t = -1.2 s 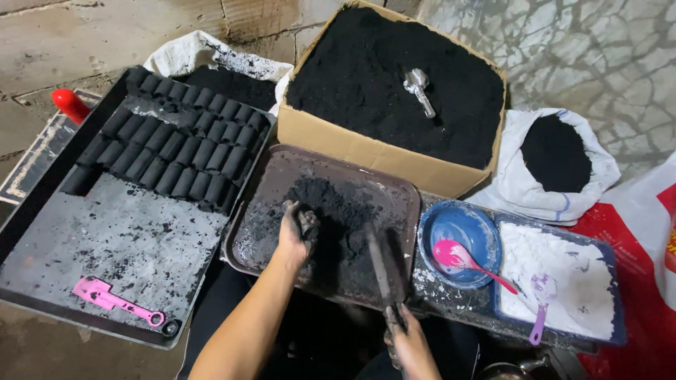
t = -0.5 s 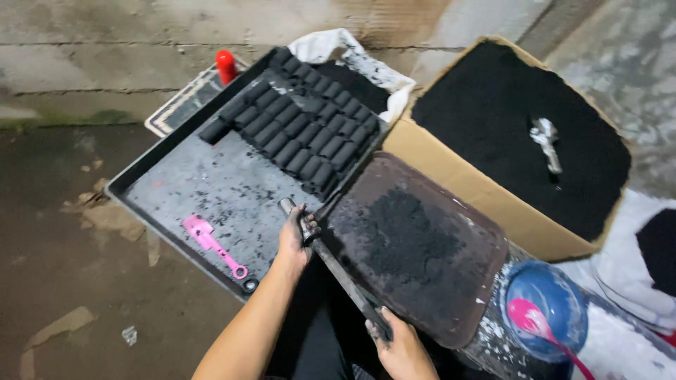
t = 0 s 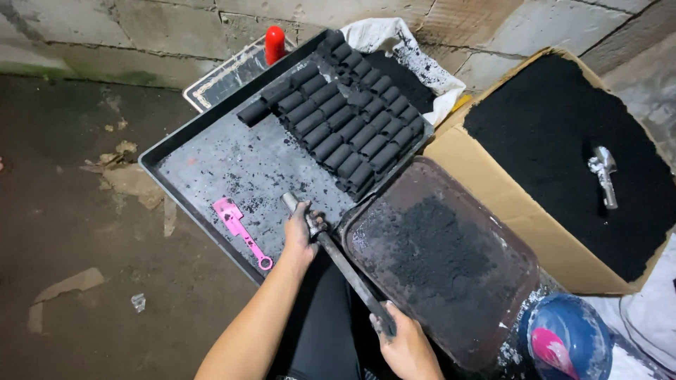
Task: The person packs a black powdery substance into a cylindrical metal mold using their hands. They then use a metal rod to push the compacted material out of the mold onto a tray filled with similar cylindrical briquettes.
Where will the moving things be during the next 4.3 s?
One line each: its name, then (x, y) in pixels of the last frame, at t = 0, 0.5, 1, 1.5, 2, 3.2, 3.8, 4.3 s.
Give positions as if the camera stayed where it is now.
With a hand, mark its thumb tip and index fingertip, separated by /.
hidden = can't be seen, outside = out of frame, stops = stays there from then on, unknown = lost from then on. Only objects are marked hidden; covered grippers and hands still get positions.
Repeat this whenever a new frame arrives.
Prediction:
long metal rod: (352, 277) (355, 272) (353, 269) (351, 268) (344, 265) (341, 269) stops
right hand: (371, 316)/(386, 307) (379, 318)/(390, 300) (379, 319)/(388, 296) (377, 317)/(386, 296) (371, 310)/(379, 291) (365, 312)/(372, 296) (364, 313)/(370, 296) (360, 303)/(368, 295)

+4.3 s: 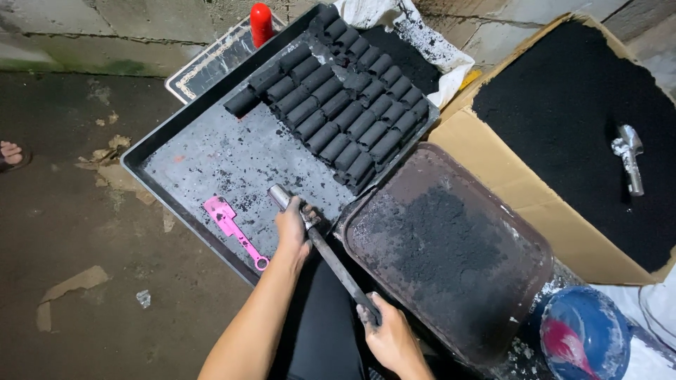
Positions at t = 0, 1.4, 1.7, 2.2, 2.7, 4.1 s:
long metal rod: (340, 270) (334, 266) (334, 266) (329, 257) (330, 251) (341, 249)
cylindrical metal mold: (285, 202) (286, 200) (286, 202) (290, 205) (289, 203) (315, 210)
left hand: (298, 199)/(300, 199) (299, 197)/(287, 203) (299, 197)/(292, 205) (306, 204)/(303, 207) (305, 201)/(298, 203) (333, 213)/(324, 217)
right hand: (361, 307)/(371, 296) (353, 299)/(360, 290) (353, 300)/(361, 289) (348, 285)/(355, 275) (346, 275)/(356, 267) (350, 266)/(356, 258)

